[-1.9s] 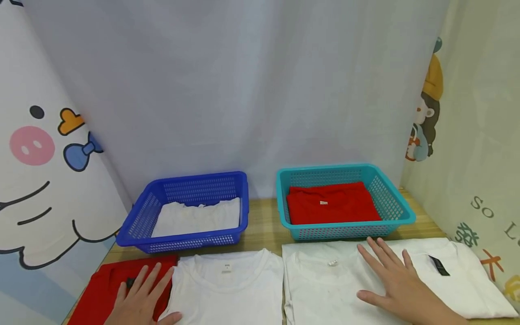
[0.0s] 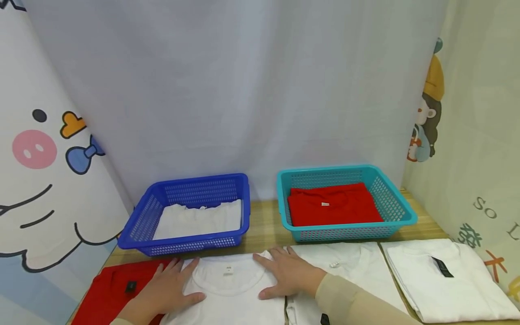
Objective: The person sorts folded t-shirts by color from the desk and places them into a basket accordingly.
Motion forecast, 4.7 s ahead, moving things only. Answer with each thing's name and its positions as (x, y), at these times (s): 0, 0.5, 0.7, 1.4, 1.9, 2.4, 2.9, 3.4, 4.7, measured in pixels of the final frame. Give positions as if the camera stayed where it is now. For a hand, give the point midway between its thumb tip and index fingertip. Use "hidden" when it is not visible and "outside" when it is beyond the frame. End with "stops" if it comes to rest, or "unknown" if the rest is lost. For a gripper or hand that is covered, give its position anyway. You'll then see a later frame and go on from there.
folded white t-shirt: (229, 294) (230, 295) (230, 296) (231, 298) (232, 298) (233, 293) (228, 274) (214, 243) (185, 197)
left hand: (201, 272) (205, 272) (202, 273) (197, 276) (199, 279) (196, 272) (185, 252) (176, 226) (155, 185)
right hand: (252, 268) (252, 269) (257, 264) (261, 267) (256, 271) (265, 265) (265, 243) (249, 216) (218, 180)

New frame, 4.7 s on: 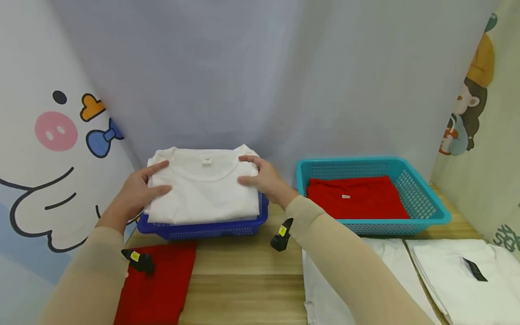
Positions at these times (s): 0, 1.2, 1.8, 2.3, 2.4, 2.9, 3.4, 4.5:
folded white t-shirt: (204, 186) (207, 200) (209, 202) (213, 206) stops
folded white t-shirt with blue print: (366, 287) (366, 287) (366, 287) (366, 287) (366, 287) (366, 287) (366, 287) (346, 289)
left hand: (173, 172) (183, 188) (185, 189) (183, 187) (184, 187) (217, 219) (290, 266) (306, 282)
right hand: (237, 170) (230, 187) (231, 186) (239, 188) (243, 191) (301, 225) (362, 257) (351, 276)

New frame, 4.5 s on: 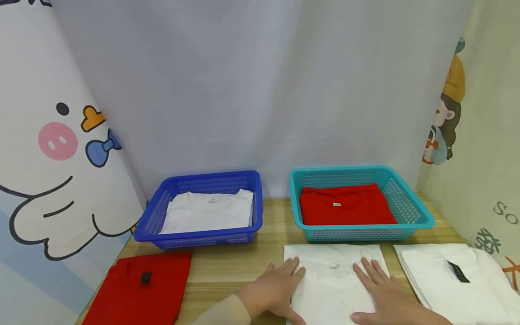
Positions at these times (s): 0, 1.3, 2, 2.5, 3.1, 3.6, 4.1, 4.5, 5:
folded white t-shirt with blue print: (337, 288) hidden (295, 286) (295, 284) (296, 287) (296, 286) (297, 278) (292, 268) (262, 244)

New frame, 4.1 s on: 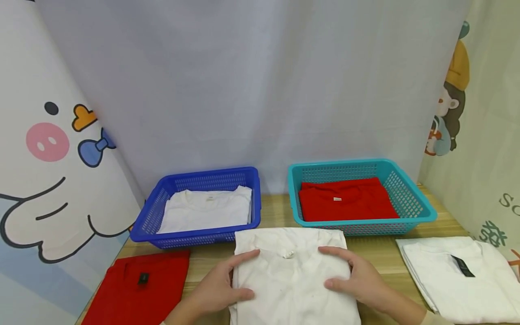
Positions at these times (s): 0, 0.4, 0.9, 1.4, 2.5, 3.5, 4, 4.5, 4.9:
folded white t-shirt with blue print: (292, 281) (288, 269) (258, 244) (224, 210) (204, 189) (204, 197) (206, 201) (206, 204) (207, 207)
left hand: (255, 264) (246, 252) (221, 225) (194, 191) (181, 172) (185, 181) (186, 189) stops
right hand: (315, 259) (310, 244) (282, 215) (250, 184) (227, 171) (225, 180) (224, 186) (223, 189) (225, 191)

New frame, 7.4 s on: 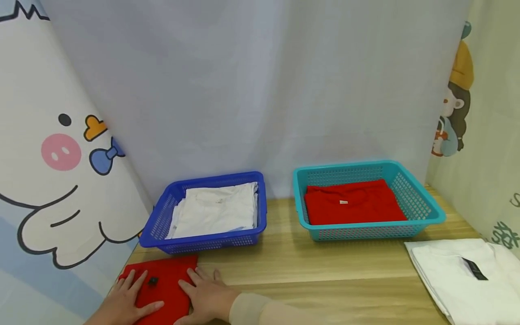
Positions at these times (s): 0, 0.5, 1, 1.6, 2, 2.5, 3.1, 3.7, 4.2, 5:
folded red t-shirt with black tag: (158, 293) (167, 293) (196, 295) (242, 298) (267, 297) (277, 296) (273, 295) (272, 296) (277, 298) (285, 289)
left hand: (157, 281) (167, 281) (195, 281) (239, 282) (265, 279) (266, 275) (246, 285) (250, 288) (257, 290) (255, 271)
right hand: (177, 294) (188, 295) (218, 296) (265, 298) (292, 294) (299, 284) (294, 276) (289, 281) (287, 281) (303, 262)

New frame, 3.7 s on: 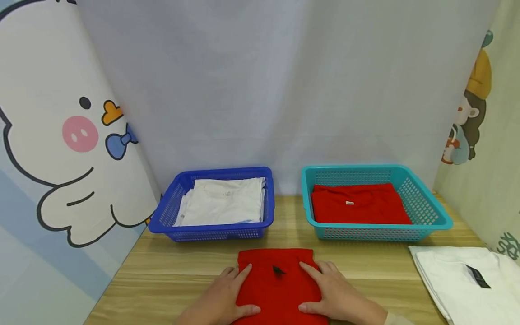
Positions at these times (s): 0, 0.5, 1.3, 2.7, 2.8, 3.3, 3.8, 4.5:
folded red t-shirt with black tag: (279, 287) (283, 289) (292, 280) (347, 197) (349, 195) (360, 193) (362, 197) (361, 200)
left hand: (254, 279) (261, 282) (260, 263) (316, 186) (319, 184) (331, 181) (335, 185) (334, 186)
right hand: (293, 276) (291, 275) (308, 258) (359, 182) (361, 179) (367, 176) (367, 183) (365, 188)

